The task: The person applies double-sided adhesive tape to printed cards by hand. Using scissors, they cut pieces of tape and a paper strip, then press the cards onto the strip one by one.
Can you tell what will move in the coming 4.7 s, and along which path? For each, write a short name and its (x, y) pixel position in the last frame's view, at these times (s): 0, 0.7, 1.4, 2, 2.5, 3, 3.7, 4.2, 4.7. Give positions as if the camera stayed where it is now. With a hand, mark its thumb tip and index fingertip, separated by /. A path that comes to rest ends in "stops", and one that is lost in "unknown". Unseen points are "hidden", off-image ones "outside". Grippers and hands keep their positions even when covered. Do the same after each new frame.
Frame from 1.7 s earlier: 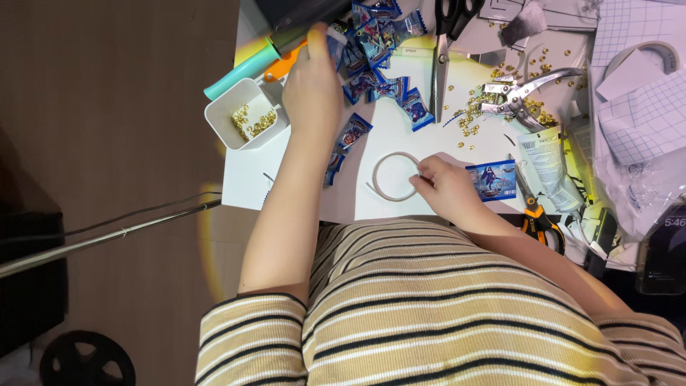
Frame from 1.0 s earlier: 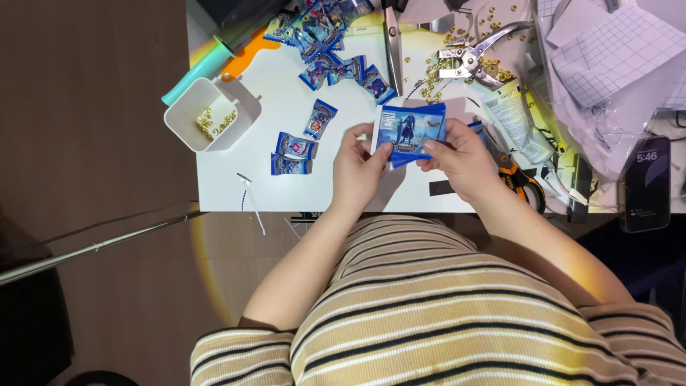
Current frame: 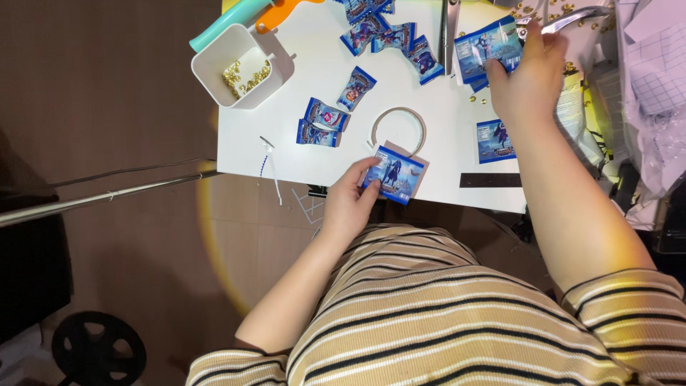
roll of double-sided tape: (399, 133) (426, 133) (447, 168) (466, 163) (455, 157) (450, 150) (456, 150) stops
blue printed card with white back: (392, 175) (379, 182) (390, 149) (390, 149) (396, 143) (398, 144) (406, 146) stops
stack of blue printed cards: (488, 51) (485, 69) stops
left hand: (376, 183)/(378, 162) (376, 198)/(373, 201) (426, 167)/(417, 153) (412, 197)/(413, 182) (384, 187)/(394, 171) (385, 188)/(388, 179) (386, 189)/(396, 175) stops
right hand: (492, 59)/(533, 21) (432, 160)/(434, 152) (457, 191)/(463, 173) (426, 184)/(430, 175) (421, 178)/(429, 166) (415, 173)/(420, 161) stops

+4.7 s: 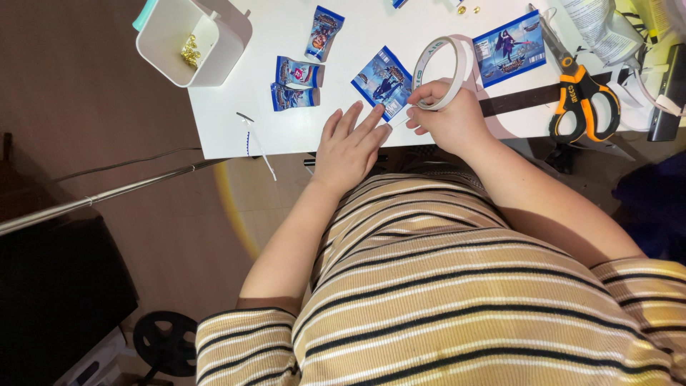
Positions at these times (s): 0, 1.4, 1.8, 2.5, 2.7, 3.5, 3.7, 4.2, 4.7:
roll of double-sided tape: (441, 73) (439, 80) (442, 72) (436, 72) (440, 72) (450, 55) (450, 56) (429, 53) (468, 74)
blue printed card with white back: (384, 84) (383, 80) (385, 82) (385, 80) (385, 80) (385, 82) (384, 82) (390, 84) (428, 94)
left hand: (380, 141)/(388, 125) (377, 140)/(390, 116) (378, 142)/(386, 120) (380, 143)/(395, 124) (379, 142)/(395, 123) (378, 142)/(394, 123) (378, 141)/(394, 123) (383, 142)/(393, 124) (430, 163)/(421, 116)
right hand: (411, 112)/(409, 100) (412, 122)/(411, 111) (413, 115)/(412, 101) (412, 111)/(408, 97) (411, 110)/(410, 95) (434, 86)/(430, 72) (432, 89)/(428, 72) (433, 89)/(432, 80) (443, 102)/(438, 96)

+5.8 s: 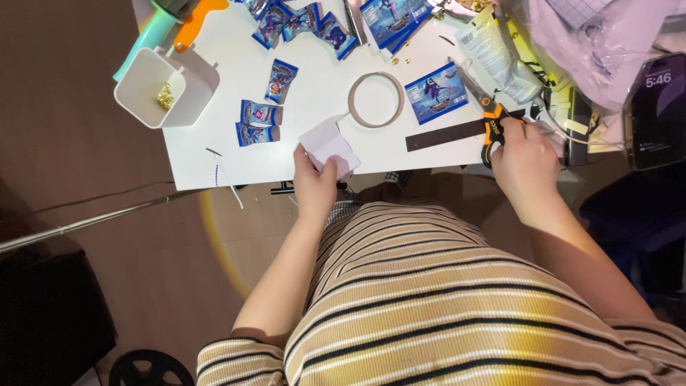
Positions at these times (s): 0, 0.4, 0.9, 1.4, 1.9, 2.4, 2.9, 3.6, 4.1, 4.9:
orange and black scissors: (491, 110) (504, 112) (417, 157) (378, 157) (377, 145) (388, 140) (385, 140) (390, 139) (393, 137) (405, 129)
blue printed card with white back: (329, 148) (344, 150) (318, 166) (290, 185) stops
left hand: (331, 158)/(308, 142) (338, 156)/(329, 130) (369, 158)/(364, 151) (325, 157)/(327, 161) (219, 163)/(223, 161) (214, 172)/(211, 170) (212, 178)/(215, 174) (214, 178)/(208, 178) (215, 180)/(211, 188) (323, 164)/(309, 156)
right hand: (507, 151)/(508, 122) (508, 156)/(529, 121) (448, 171)/(446, 152) (411, 172)/(401, 152) (406, 174)/(400, 144) (413, 174)/(409, 138) (410, 177)/(409, 139) (414, 177)/(414, 139) (419, 175)/(419, 137) (411, 167)/(417, 135)

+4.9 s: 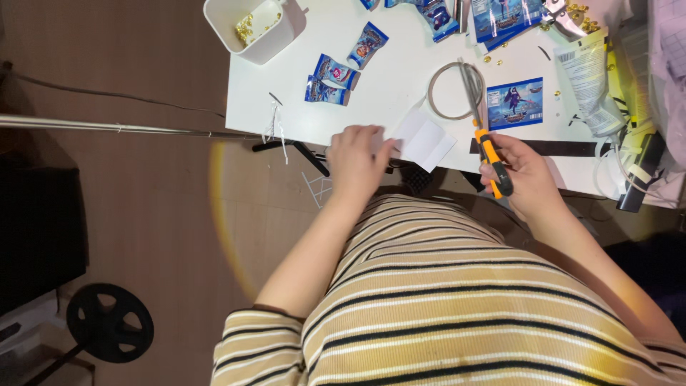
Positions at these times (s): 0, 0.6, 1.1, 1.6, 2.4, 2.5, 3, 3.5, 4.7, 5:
roll of double-sided tape: (456, 91) (456, 91) (456, 91) (456, 91) (458, 110) (461, 103) (470, 82) stops
orange and black scissors: (481, 131) (470, 180) (463, 172) (467, 179) (458, 170) (452, 171) (483, 208) (535, 125) (470, 162) (473, 161)
blue printed card with white back: (422, 139) (433, 143) (439, 152) (448, 157) (446, 160) (433, 166) (422, 156) (502, 156) (530, 68) (534, 69)
left hand: (392, 143)/(378, 130) (408, 130)/(404, 122) (418, 141)/(415, 133) (423, 143)/(419, 136) (423, 149)/(425, 101) (416, 159)/(429, 116) (414, 151)/(433, 100) (445, 115)/(450, 85) (463, 110)/(442, 105) (466, 113)/(444, 109)
right hand: (475, 170)/(488, 140) (488, 214)/(482, 183) (466, 198)/(460, 170) (466, 201)/(463, 173) (488, 193)/(453, 174) (475, 193)/(451, 179) (507, 250)/(479, 204) (484, 179)/(502, 128) (448, 226)/(461, 150) (451, 220)/(458, 147)

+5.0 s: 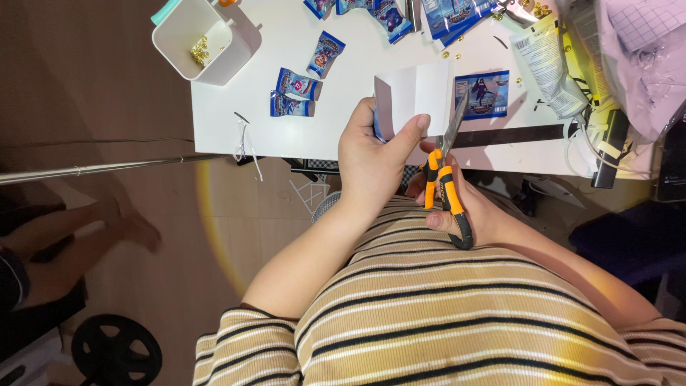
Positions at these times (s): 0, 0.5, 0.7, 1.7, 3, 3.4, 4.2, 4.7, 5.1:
orange and black scissors: (439, 159) (438, 161) (437, 160) (442, 158) (447, 155) (449, 157) (451, 158) (465, 177) (463, 177)
blue printed card with white back: (413, 100) (411, 103) (410, 103) (421, 102) (425, 97) (427, 102) (430, 110) (407, 122) (407, 125)
left hand: (419, 116)/(399, 113) (425, 121)/(405, 123) (423, 121)/(403, 122) (433, 120)/(412, 121) (432, 113)/(407, 114) (433, 117)/(410, 119) (435, 129)/(414, 124) (406, 133)/(384, 128) (405, 138)/(381, 129)
right hand: (424, 221)/(425, 145) (425, 223)/(421, 144) (429, 226)/(419, 156) (428, 225)/(419, 147) (421, 199)/(430, 163) (421, 200)/(432, 166) (424, 197)/(436, 173) (491, 235)/(442, 182) (481, 235)/(445, 187)

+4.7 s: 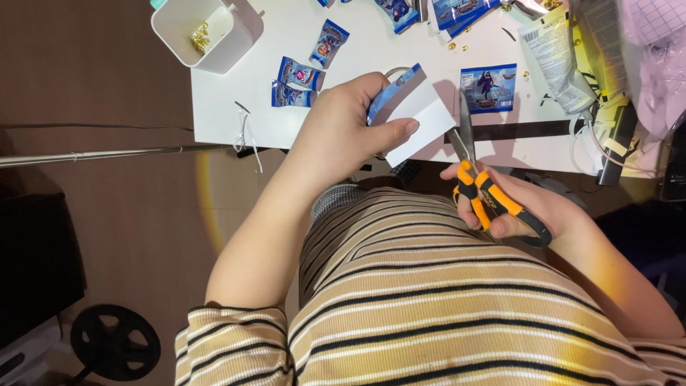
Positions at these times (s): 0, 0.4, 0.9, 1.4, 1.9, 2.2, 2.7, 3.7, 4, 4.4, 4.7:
orange and black scissors: (469, 172) (467, 171) (466, 171) (464, 170) (463, 170) (465, 166) (489, 132) (470, 147) (460, 149) (443, 154) (448, 153)
blue printed card with white back: (413, 114) (412, 117) (412, 116) (412, 118) (413, 118) (417, 122) (418, 122) (426, 124) stops
left hand: (411, 125)/(388, 119) (409, 131)/(385, 121) (409, 131)/(385, 121) (408, 133)/(385, 123) (412, 132)/(393, 121) (416, 134)/(392, 127) (414, 108)/(379, 65) (414, 156)/(417, 154) (413, 157)/(414, 152) (401, 156)/(401, 159) (347, 137)/(348, 132)
right hand: (495, 231)/(445, 177) (484, 232)/(448, 182) (482, 232)/(449, 181) (476, 230)/(448, 182) (465, 223)/(449, 184) (460, 219)/(452, 179) (473, 178)/(508, 107) (472, 173)/(487, 122) (471, 172)/(477, 124) (484, 164)/(462, 129) (494, 164)/(466, 130)

